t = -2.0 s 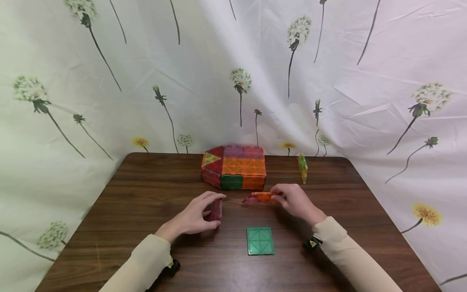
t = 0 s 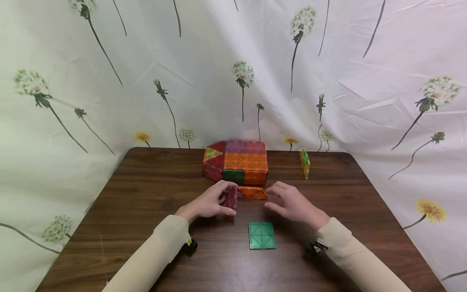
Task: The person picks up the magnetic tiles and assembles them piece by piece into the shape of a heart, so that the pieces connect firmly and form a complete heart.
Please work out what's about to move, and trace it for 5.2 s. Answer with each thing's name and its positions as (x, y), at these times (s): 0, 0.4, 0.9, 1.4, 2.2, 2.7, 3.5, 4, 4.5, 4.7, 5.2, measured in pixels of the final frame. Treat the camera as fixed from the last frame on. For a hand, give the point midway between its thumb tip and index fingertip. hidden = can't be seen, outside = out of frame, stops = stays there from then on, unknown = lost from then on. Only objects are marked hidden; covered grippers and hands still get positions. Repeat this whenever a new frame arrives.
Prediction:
yellow and green trapezoid tile piece: (305, 163) (305, 163) (305, 160) (303, 161) (288, 176) (271, 201) (251, 206) (251, 210) stops
right hand: (255, 199) (266, 204) (297, 165) (301, 164) (292, 177) (271, 198) (250, 205) (252, 206) (252, 210) (258, 213) (257, 240)

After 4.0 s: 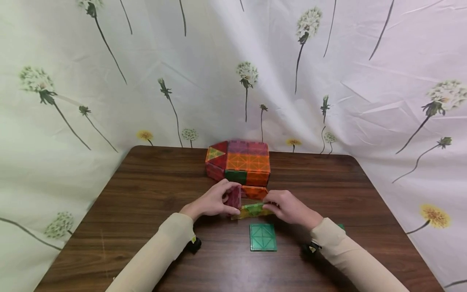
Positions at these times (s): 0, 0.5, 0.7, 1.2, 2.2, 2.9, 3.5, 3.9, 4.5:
green square magnetic tile: (263, 237) (263, 237) (263, 237) (262, 237) (273, 218) (277, 199) (271, 203) stops
right hand: (253, 207) (253, 211) (260, 214) (258, 241) (267, 216) (268, 200) (263, 205) (263, 205) (292, 213)

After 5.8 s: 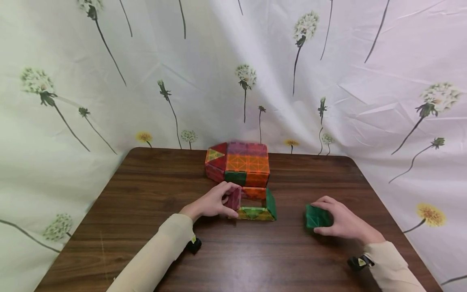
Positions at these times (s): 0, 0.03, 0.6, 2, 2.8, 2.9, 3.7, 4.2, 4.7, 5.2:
purple square magnetic tile: (234, 199) (234, 199) (234, 200) (234, 199) (234, 200) (234, 200) (233, 198) (231, 193) (229, 194) (229, 190)
orange and purple trapezoid tile piece: (254, 193) (254, 193) (254, 193) hidden hidden hidden hidden (249, 184) stops
green square magnetic tile: (271, 204) (271, 204) (271, 204) (271, 204) (270, 202) (271, 202) (269, 197) (267, 193) (264, 193) (263, 190)
green square magnetic tile: (319, 217) (317, 215) (279, 196) (253, 197) (255, 198) (255, 198) (253, 198) (251, 200) (248, 203) (249, 198)
left hand: (230, 200) (230, 200) (231, 200) (231, 199) (231, 199) (231, 199) (230, 192) (225, 189) stops
right hand: (301, 217) (299, 216) (264, 197) (253, 199) (256, 201) (256, 201) (255, 194) (252, 191) (251, 189) (249, 187)

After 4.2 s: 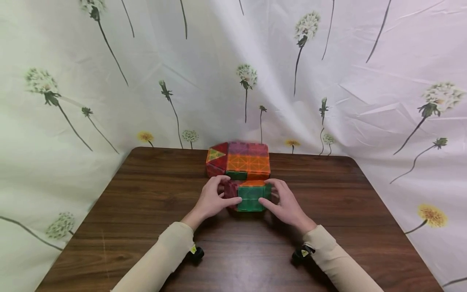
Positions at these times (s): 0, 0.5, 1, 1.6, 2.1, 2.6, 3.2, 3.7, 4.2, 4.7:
orange and purple trapezoid tile piece: (250, 183) (247, 185) (247, 183) (246, 182) (244, 181) (236, 179) (237, 179) (225, 175) (220, 168) (220, 167)
green square magnetic tile: (268, 192) (264, 193) (264, 190) (263, 192) (260, 192) (250, 196) (250, 195) (234, 196) (216, 187) (221, 191)
green square magnetic tile: (251, 199) (248, 202) (248, 198) (249, 197) (246, 197) (229, 195) (232, 194) (217, 189) hidden hidden
large multicolored magnetic tile assembly: (239, 162) (239, 162) (239, 162) (240, 160) (240, 159) (246, 158) (245, 159) (251, 166) (250, 170) (251, 171)
left hand: (226, 188) (226, 189) (226, 186) (229, 185) (226, 185) (213, 182) (226, 191) (217, 184) (213, 180) (220, 185)
right hand: (253, 190) (251, 188) (250, 186) (252, 171) (248, 173) (247, 180) (263, 159) (269, 166) (261, 171) (257, 162)

